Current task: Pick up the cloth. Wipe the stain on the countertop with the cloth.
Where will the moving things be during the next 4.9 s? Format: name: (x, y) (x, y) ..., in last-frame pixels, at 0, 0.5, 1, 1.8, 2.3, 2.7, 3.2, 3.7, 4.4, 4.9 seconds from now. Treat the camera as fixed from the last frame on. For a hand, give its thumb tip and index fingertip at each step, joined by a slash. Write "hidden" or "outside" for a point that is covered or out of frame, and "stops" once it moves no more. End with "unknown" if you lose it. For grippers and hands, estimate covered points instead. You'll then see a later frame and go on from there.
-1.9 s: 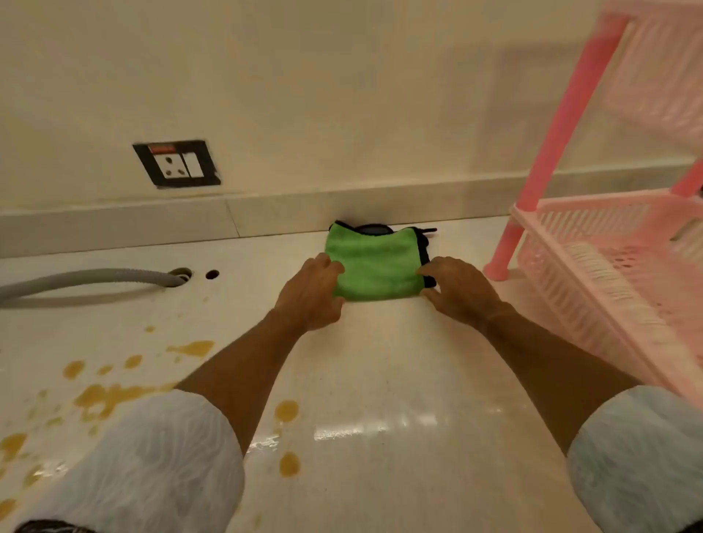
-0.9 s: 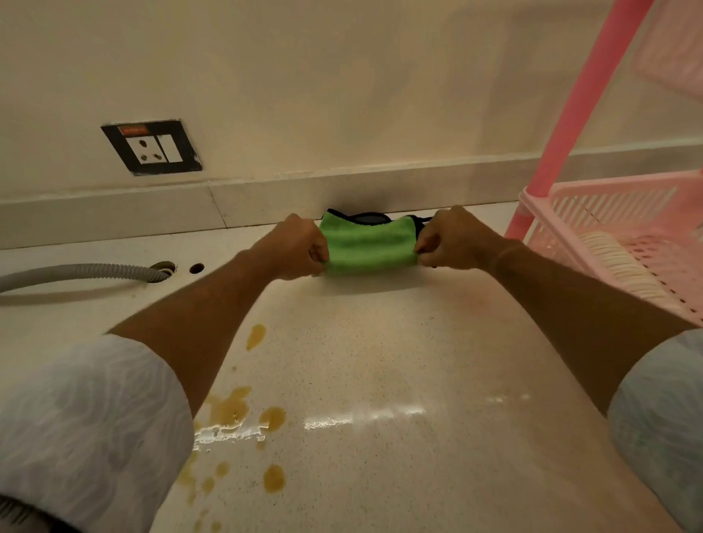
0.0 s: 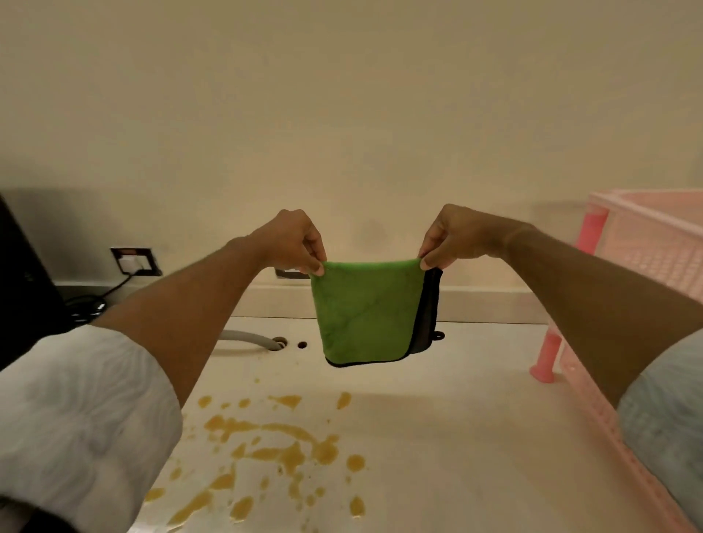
green cloth with black trim: (375, 312) (240, 344) (134, 339) (104, 406) (114, 423) (143, 417) (84, 479) (135, 444) (157, 450) (171, 457)
left hand: (314, 274)/(316, 264) (173, 297)/(174, 285) (79, 303)/(80, 293) (53, 444)/(62, 430) (60, 455)/(68, 395) (62, 431)/(73, 397) (72, 430)/(83, 397) (83, 430)/(91, 395) (111, 433)/(117, 396) (112, 432)/(118, 395)
right hand: (421, 268)/(418, 262) (291, 284)/(288, 276) (183, 292)/(180, 287) (151, 427)/(146, 424) (99, 429)/(143, 385) (91, 414)/(130, 378) (40, 480)/(76, 434) (88, 440)/(121, 404) (117, 447)/(151, 409) (132, 444)/(169, 406)

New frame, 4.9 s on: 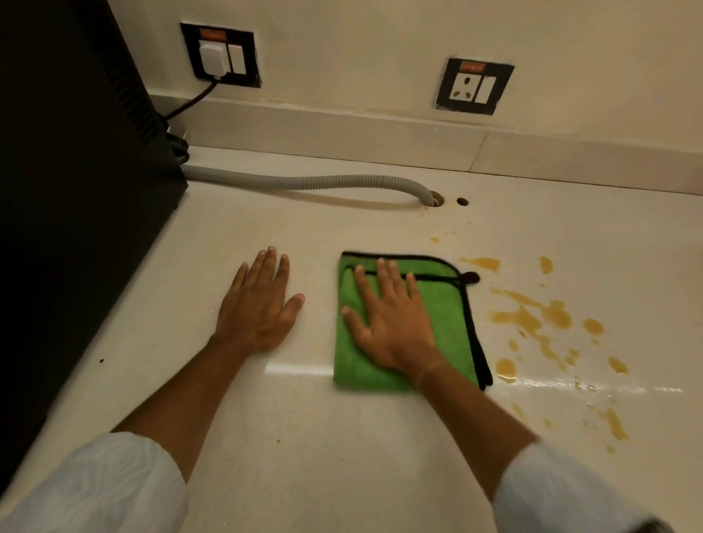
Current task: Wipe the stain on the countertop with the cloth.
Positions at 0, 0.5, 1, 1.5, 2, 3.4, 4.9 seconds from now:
green cloth with black trim: (408, 322) (434, 284) (472, 263) (463, 307) (441, 317) (514, 360) (587, 411)
left hand: (297, 293)/(281, 251) (297, 292)/(279, 251) (297, 292)/(279, 247) (297, 293)/(278, 250) (297, 295)/(280, 252) (373, 309)/(354, 261) (373, 310)/(352, 261)
right hand: (348, 307)/(363, 266) (384, 253)/(407, 226) (422, 236)/(446, 215) (410, 285)/(420, 250) (384, 304)/(391, 263) (466, 337)/(498, 300) (554, 379)/(581, 347)

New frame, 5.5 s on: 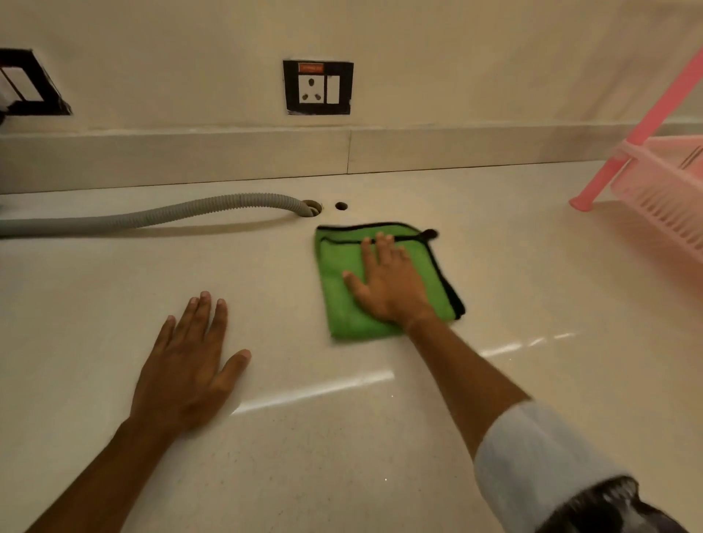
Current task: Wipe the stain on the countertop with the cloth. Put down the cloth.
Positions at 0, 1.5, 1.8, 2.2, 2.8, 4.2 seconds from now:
green cloth with black trim: (384, 280) (325, 328) (323, 331) (326, 338) (326, 336) (456, 220)
left hand: (238, 350)/(215, 296) (240, 350)/(224, 295) (256, 391)/(256, 349) (258, 408)/(265, 385) (256, 393)/(266, 386) (359, 90)/(357, 77)
right hand: (349, 278)/(372, 244) (301, 316)/(317, 285) (360, 342)/(352, 336) (395, 384)/(381, 375) (399, 372)/(383, 370) (610, 113)/(602, 92)

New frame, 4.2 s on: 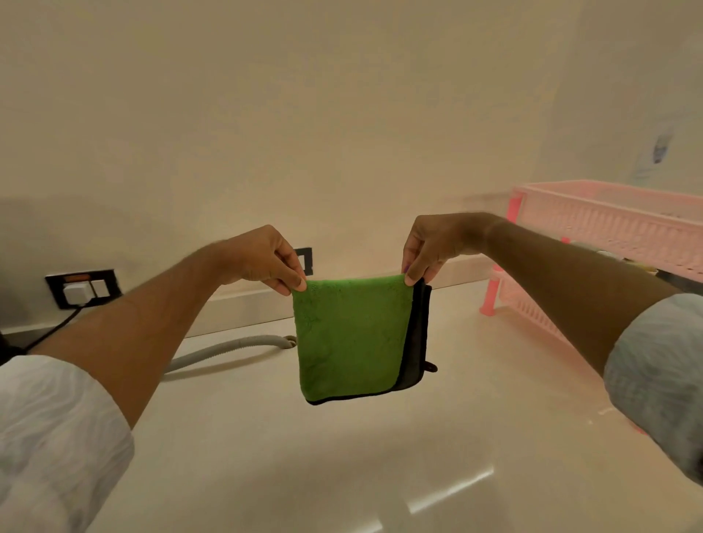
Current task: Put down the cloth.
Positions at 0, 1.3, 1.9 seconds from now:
green cloth with black trim: (359, 339) (432, 285) (428, 271)
left hand: (305, 289)/(304, 283) (399, 264)/(398, 259) (402, 261)/(401, 258)
right hand: (413, 284)/(409, 276) (454, 258)/(451, 254) (451, 259)/(449, 255)

